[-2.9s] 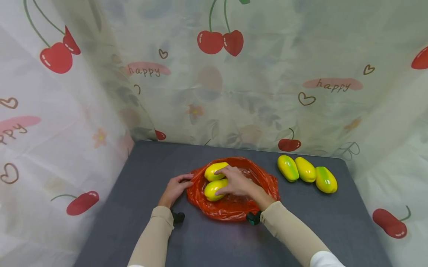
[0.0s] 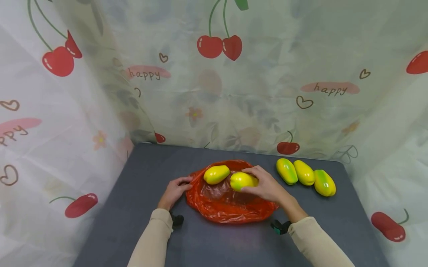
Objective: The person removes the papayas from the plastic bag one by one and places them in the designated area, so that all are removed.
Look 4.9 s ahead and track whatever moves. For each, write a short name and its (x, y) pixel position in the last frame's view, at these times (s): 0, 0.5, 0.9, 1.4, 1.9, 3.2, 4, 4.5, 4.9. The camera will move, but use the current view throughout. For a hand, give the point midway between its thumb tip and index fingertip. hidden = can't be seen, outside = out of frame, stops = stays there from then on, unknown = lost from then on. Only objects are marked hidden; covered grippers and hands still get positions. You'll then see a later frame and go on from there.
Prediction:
yellow-green papaya: (244, 182) (263, 181) (278, 183) (292, 188) (292, 194) stops
right hand: (240, 179) (259, 176) (275, 178) (288, 183) (289, 188) (293, 179) (280, 172) (267, 169) (259, 168)

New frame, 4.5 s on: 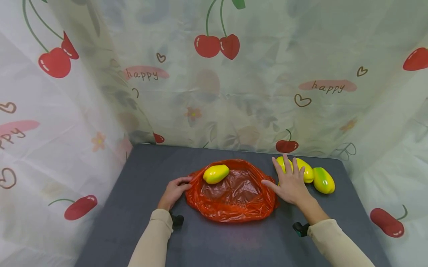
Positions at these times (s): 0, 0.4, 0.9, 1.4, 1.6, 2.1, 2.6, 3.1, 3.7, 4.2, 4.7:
right hand: (267, 167) (258, 166) (245, 169) (231, 169) (226, 170) (217, 171) (211, 172) (211, 174) (213, 175) (214, 175) (220, 174)

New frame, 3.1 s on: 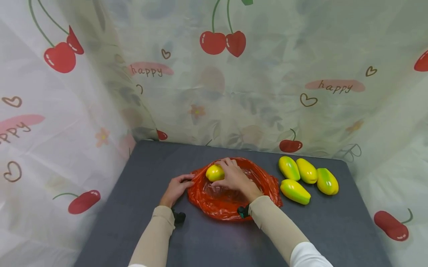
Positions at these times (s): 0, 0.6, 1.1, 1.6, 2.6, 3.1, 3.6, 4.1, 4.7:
yellow-green papaya: (218, 173) (217, 176) (218, 176) (224, 175) (248, 175) (261, 175) (275, 177) (294, 179) (320, 186)
right hand: (213, 173) (215, 174) (217, 174) (222, 173) (246, 172) (259, 173) (274, 174) (292, 176) (316, 183)

